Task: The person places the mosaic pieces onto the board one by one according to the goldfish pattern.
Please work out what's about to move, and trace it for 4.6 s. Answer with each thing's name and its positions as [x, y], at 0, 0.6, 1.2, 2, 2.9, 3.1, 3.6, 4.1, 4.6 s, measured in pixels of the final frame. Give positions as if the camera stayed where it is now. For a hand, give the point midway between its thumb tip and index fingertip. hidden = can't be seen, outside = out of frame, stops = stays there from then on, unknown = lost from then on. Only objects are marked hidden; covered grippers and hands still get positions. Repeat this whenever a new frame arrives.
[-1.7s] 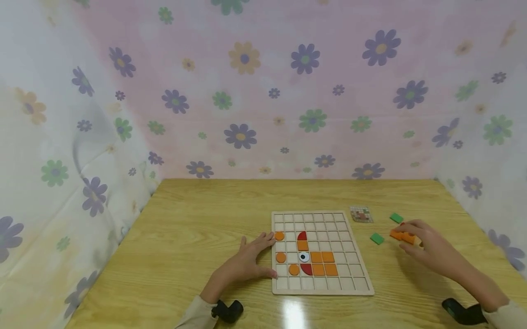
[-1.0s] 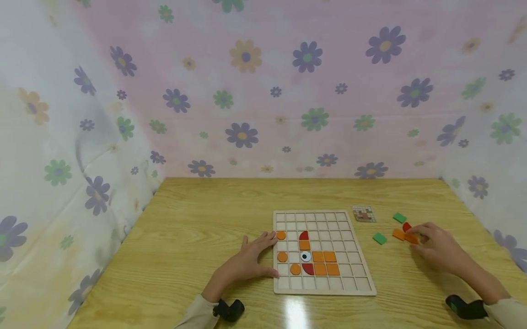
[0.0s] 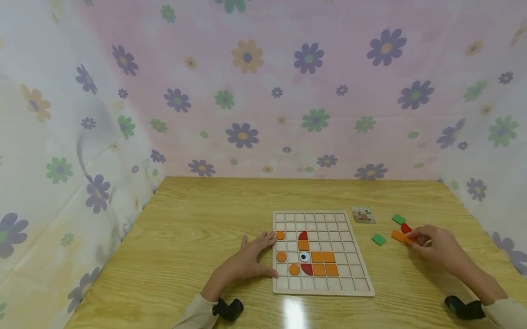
orange square tile: [408, 239] [389, 243] [366, 244] [337, 245] [319, 248] [316, 248] stops
right hand: [415, 245] [393, 245] [370, 247] [341, 249] [324, 249] [321, 250] [318, 249] [320, 250] [335, 248]

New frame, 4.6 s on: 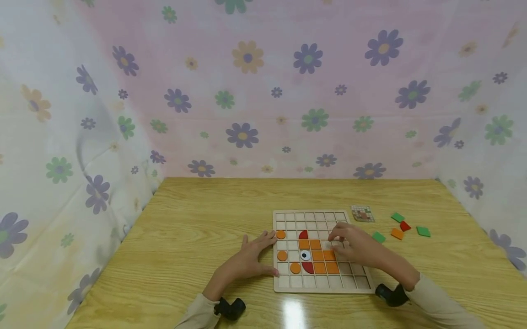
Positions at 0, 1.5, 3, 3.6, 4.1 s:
orange square tile: [397, 234] [397, 234] [397, 240] [396, 243] [380, 242]
right hand: [336, 246] [388, 242] [398, 244] [399, 246] [382, 245]

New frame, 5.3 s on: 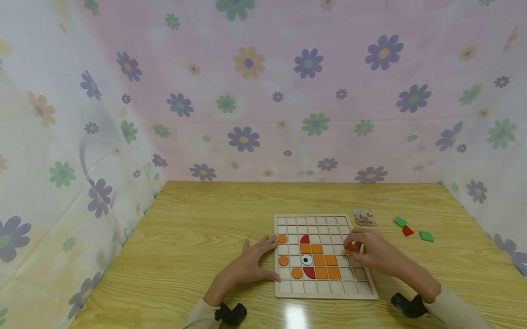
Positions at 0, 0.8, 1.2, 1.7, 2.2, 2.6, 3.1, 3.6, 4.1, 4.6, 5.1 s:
orange square tile: [350, 249] [333, 249] stops
red quarter-circle tile: [408, 231] [408, 231] [408, 231] [408, 231] [408, 231] [408, 231] [408, 231] [408, 234] [407, 239] [403, 247] [399, 257]
right hand: [354, 253] [336, 253] [333, 253] [333, 253] [352, 248] [374, 242] [399, 239] [408, 238] [410, 243] [409, 251] [402, 261]

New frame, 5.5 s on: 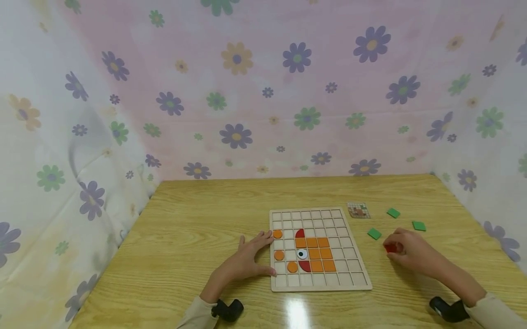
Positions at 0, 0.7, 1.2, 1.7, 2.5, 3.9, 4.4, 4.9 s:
red quarter-circle tile: [390, 248] [388, 249] [374, 253] [358, 258] [345, 264] [340, 265] stops
right hand: [391, 254] [387, 256] [372, 258] [357, 264] [344, 270] [358, 249] [371, 238] [374, 236]

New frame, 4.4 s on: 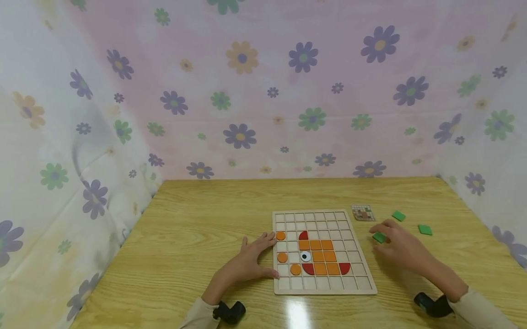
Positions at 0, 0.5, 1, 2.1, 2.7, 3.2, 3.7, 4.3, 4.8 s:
green square tile: [379, 238] [379, 237] [377, 238] [363, 233] [350, 229] [337, 228] [332, 227] stops
right hand: [376, 241] [379, 239] [380, 239] [365, 236] [352, 233] [341, 228] [337, 226] [344, 228] [361, 224]

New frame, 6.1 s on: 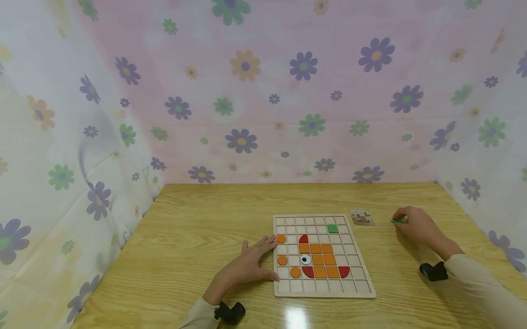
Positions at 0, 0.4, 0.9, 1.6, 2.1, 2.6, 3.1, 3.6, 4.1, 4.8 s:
green square tile: [397, 221] [398, 222] [396, 228] [375, 233] [355, 239] [341, 240] [335, 239] stops
right hand: [399, 224] [402, 224] [400, 230] [379, 236] [359, 240] [345, 241] [341, 241] [340, 242] [349, 240] [382, 239]

